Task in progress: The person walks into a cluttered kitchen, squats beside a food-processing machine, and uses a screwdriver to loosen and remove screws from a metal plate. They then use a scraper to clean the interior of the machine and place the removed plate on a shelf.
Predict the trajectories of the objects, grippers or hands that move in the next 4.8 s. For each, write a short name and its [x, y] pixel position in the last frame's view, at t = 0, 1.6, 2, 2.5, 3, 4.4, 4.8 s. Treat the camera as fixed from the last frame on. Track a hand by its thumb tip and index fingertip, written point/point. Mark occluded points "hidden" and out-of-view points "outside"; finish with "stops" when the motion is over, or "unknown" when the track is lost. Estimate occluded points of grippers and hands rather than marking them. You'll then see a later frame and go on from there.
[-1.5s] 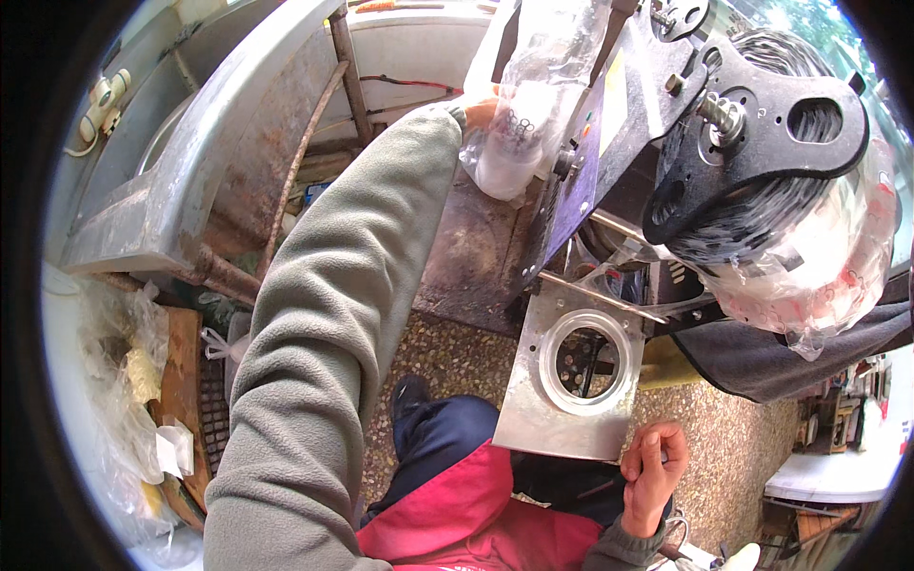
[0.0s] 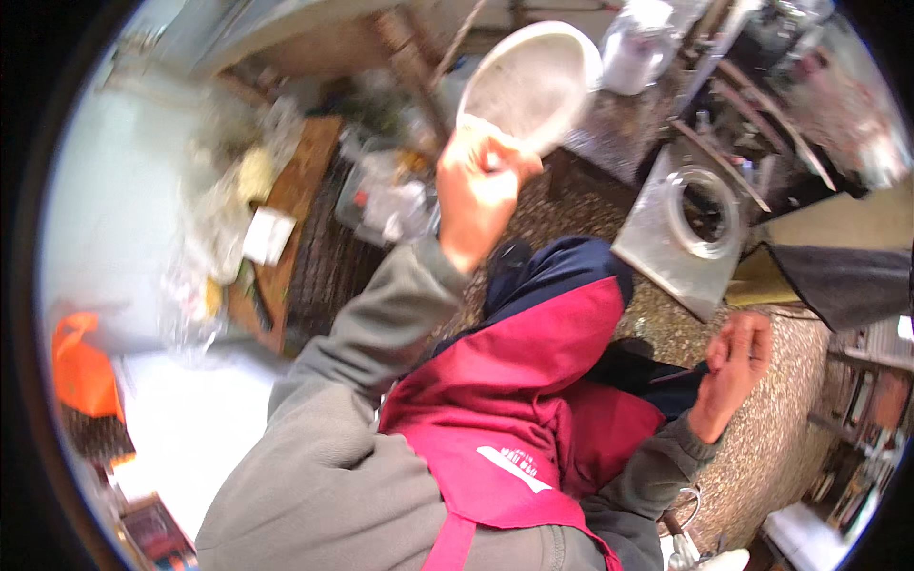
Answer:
white plastic tub: [528, 89] [329, 327] hidden hidden hidden hidden hidden
green-handled screwdriver: hidden [586, 301] [522, 44] [582, 75] [581, 78] [608, 72] [609, 74]
left hand: [526, 157]/[512, 159] [535, 313]/[532, 276] [534, 55]/[520, 42] [560, 54]/[553, 56] [557, 57]/[552, 59] [600, 67]/[594, 62] [601, 68]/[596, 66]
right hand: [744, 319]/[740, 324] [567, 302]/[566, 287] [627, 155]/[671, 115] [729, 215]/[736, 209] [704, 226]/[712, 217] [715, 220]/[725, 208] [717, 218]/[727, 206]

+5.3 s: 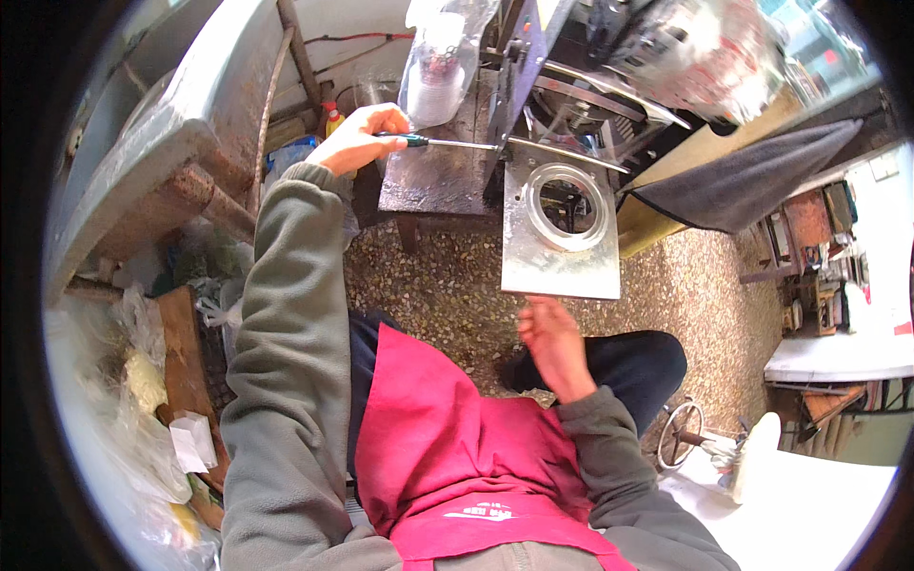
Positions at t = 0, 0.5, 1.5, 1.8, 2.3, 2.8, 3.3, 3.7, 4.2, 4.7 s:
green-handled screwdriver: [431, 141] [442, 119] [426, 120] stops
left hand: [404, 147]/[405, 135] [410, 118]/[411, 112] [389, 100]/[380, 116] [389, 109]/[384, 118] [382, 99]/[387, 107] [395, 108]/[390, 112] [388, 94]/[392, 97] [393, 102]/[387, 112] [389, 111]/[388, 114] [388, 100]/[388, 113]
right hand: [543, 306]/[531, 297] [455, 133]/[451, 119] [504, 171]/[481, 169] [496, 168]/[472, 169] [505, 168]/[497, 179] [511, 163]/[486, 183] [510, 165]/[484, 185] [504, 167]/[481, 179] [492, 165]/[464, 169] [490, 167]/[462, 175]

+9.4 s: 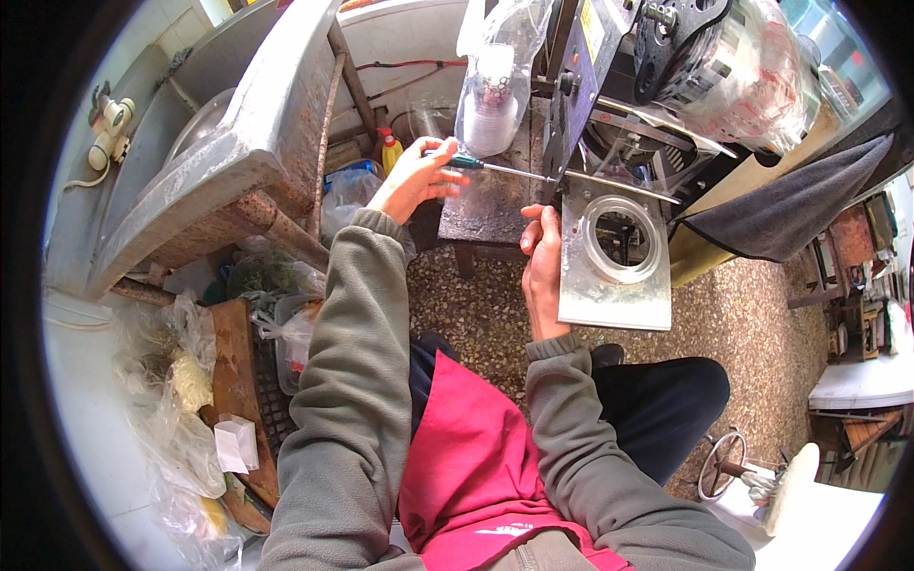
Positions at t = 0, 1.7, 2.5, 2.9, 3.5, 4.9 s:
green-handled screwdriver: [484, 166] [482, 173] [482, 159] [504, 164] [492, 166] [492, 166]
square metal plate with ring opening: [617, 256] [617, 256] [617, 256] [617, 256] [633, 263] [561, 290]
left hand: [448, 131]/[451, 154] [451, 158]/[441, 178] [467, 163]/[457, 162] [498, 171]/[490, 157] [579, 267]/[596, 269] [530, 282]/[543, 286]
right hand: [552, 206]/[529, 213] [546, 209]/[521, 215] [527, 234]/[543, 213] [596, 326]/[596, 298] [661, 331]/[653, 320] [576, 316]/[576, 314]

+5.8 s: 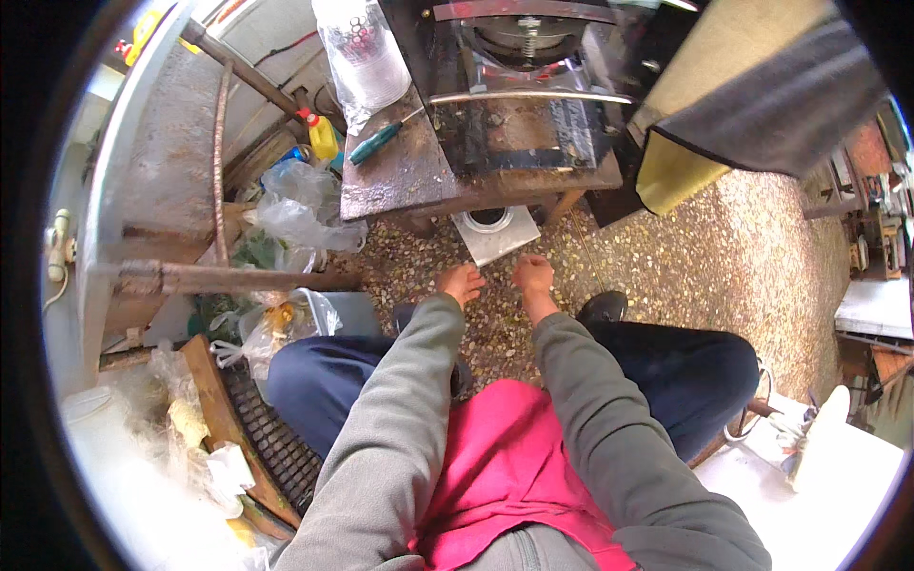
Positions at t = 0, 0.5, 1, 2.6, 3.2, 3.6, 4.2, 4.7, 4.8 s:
left hand: [471, 263]/[474, 268] [474, 276]/[475, 213] [549, 133]/[502, 86] [469, 223]/[465, 205] [179, 260]/[183, 244] outside outside outside outside
right hand: [519, 254]/[518, 259] [618, 218]/[612, 171] [596, 125]/[615, 85] [563, 207]/[560, 180] [748, 443]/[741, 441] [704, 364]/[703, 353] [683, 211]/[681, 205] [679, 232]/[675, 224] [681, 253]/[678, 240]

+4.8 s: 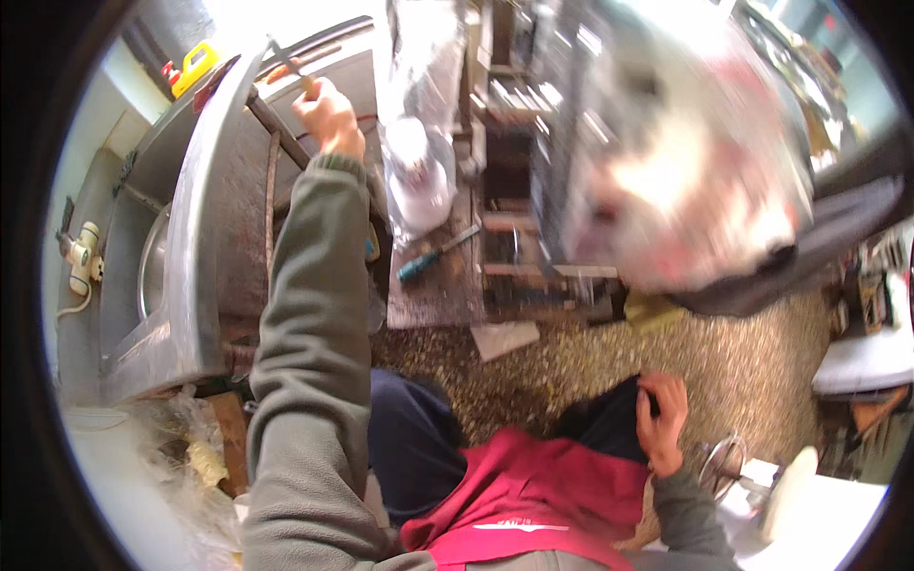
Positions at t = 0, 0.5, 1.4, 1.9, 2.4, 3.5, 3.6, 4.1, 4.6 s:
wide metal scraper with wooden handle: [293, 66] [612, 510] [777, 493] [825, 408] [756, 357] [734, 251] [730, 250] hidden hidden
left hand: [323, 82]/[321, 90] [587, 541]/[590, 534] [789, 472]/[847, 422] [796, 482]/[827, 231] [415, 253]/[350, 213] [509, 163]/[479, 80] [504, 145]/[477, 74] [495, 100]/[492, 73] outside
right hand: [647, 393]/[645, 387] [587, 523]/[576, 507] [758, 492]/[768, 467] [787, 421]/[786, 410] [704, 367]/[709, 360] [691, 260]/[693, 254] [692, 253]/[694, 246] [700, 256]/[699, 251] [693, 300]/[698, 286]

